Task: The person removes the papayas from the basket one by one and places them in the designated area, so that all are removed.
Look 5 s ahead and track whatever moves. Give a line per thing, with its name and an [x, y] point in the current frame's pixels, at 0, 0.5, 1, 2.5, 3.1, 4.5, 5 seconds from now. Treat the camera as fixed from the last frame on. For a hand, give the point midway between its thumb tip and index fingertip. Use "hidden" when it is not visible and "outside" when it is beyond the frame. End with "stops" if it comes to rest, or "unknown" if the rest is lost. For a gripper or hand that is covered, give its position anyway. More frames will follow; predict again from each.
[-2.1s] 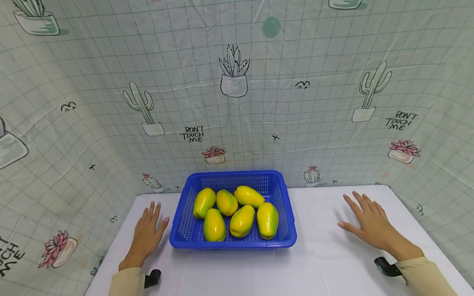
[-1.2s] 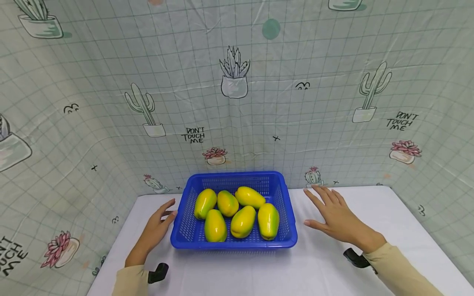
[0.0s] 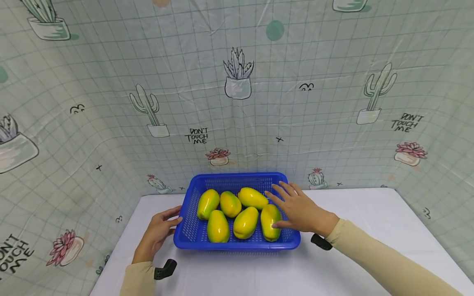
yellow-green papaya: [271, 223] [271, 223] [271, 223] [269, 225] [282, 203] [321, 203] [319, 207]
right hand: [271, 208] [265, 213] [264, 213] [269, 224] [280, 203] [318, 203] [317, 205]

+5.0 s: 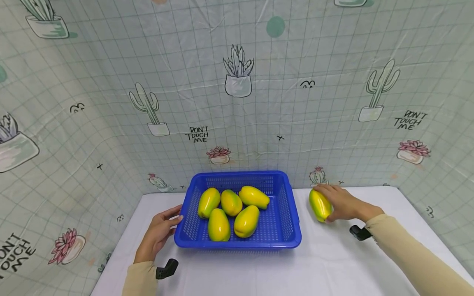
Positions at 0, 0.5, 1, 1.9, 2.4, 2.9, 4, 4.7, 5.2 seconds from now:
right hand: [318, 204] [318, 206] [319, 206] [291, 193] [264, 201] [253, 207] [246, 221] stops

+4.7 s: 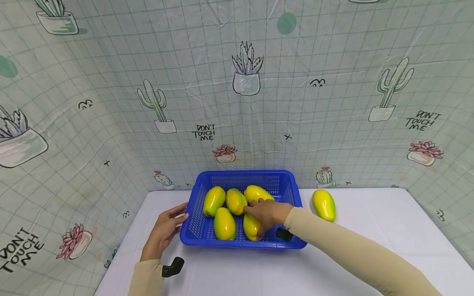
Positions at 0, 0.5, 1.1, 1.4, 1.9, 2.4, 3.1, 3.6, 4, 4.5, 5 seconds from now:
yellow-green papaya: [253, 225] [254, 225] [269, 210] [284, 201] [317, 194] [343, 196] [356, 203] [353, 207] stops
right hand: [250, 224] [253, 224] [267, 209] [280, 202] [313, 195] [337, 198] [350, 204] [349, 207] stops

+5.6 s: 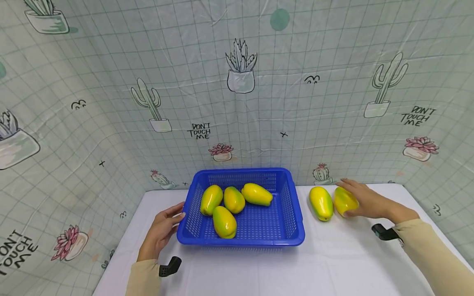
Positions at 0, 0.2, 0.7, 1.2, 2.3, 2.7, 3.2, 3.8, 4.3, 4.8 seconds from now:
yellow-green papaya: [257, 194] [257, 194] [257, 194] [257, 194] [257, 194] [256, 196] [258, 196] [261, 196] [271, 185] [303, 176]
right hand: [338, 199] [327, 190] [293, 184] [271, 188] [257, 193] [257, 193] [259, 195] [262, 196] [271, 184] [302, 175]

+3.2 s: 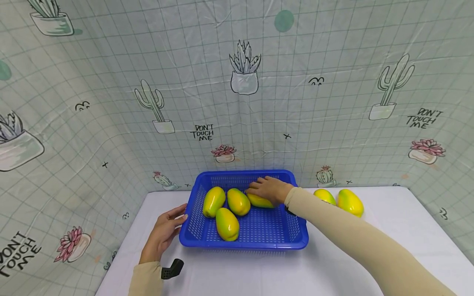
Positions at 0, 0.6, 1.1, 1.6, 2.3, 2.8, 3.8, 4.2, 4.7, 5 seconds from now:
yellow-green papaya: [261, 198] [264, 198] [274, 187] [307, 178] [371, 188] [387, 200] [379, 209] stops
right hand: [262, 197] [264, 198] [275, 186] [305, 177] [369, 188] [384, 200] [377, 207] [376, 205] [362, 192] [341, 188]

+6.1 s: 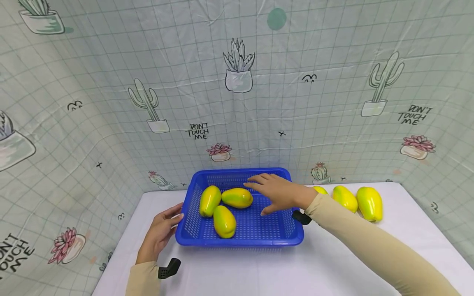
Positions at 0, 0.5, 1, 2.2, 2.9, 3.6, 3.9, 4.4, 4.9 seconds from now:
yellow-green papaya: [224, 222] [224, 222] [224, 222] [225, 224] [229, 219] [254, 194] [273, 187] [304, 187] [325, 203]
right hand: [254, 199] [238, 207] [232, 212] [225, 223] [230, 217] [253, 195] [272, 188] [303, 188] [324, 204]

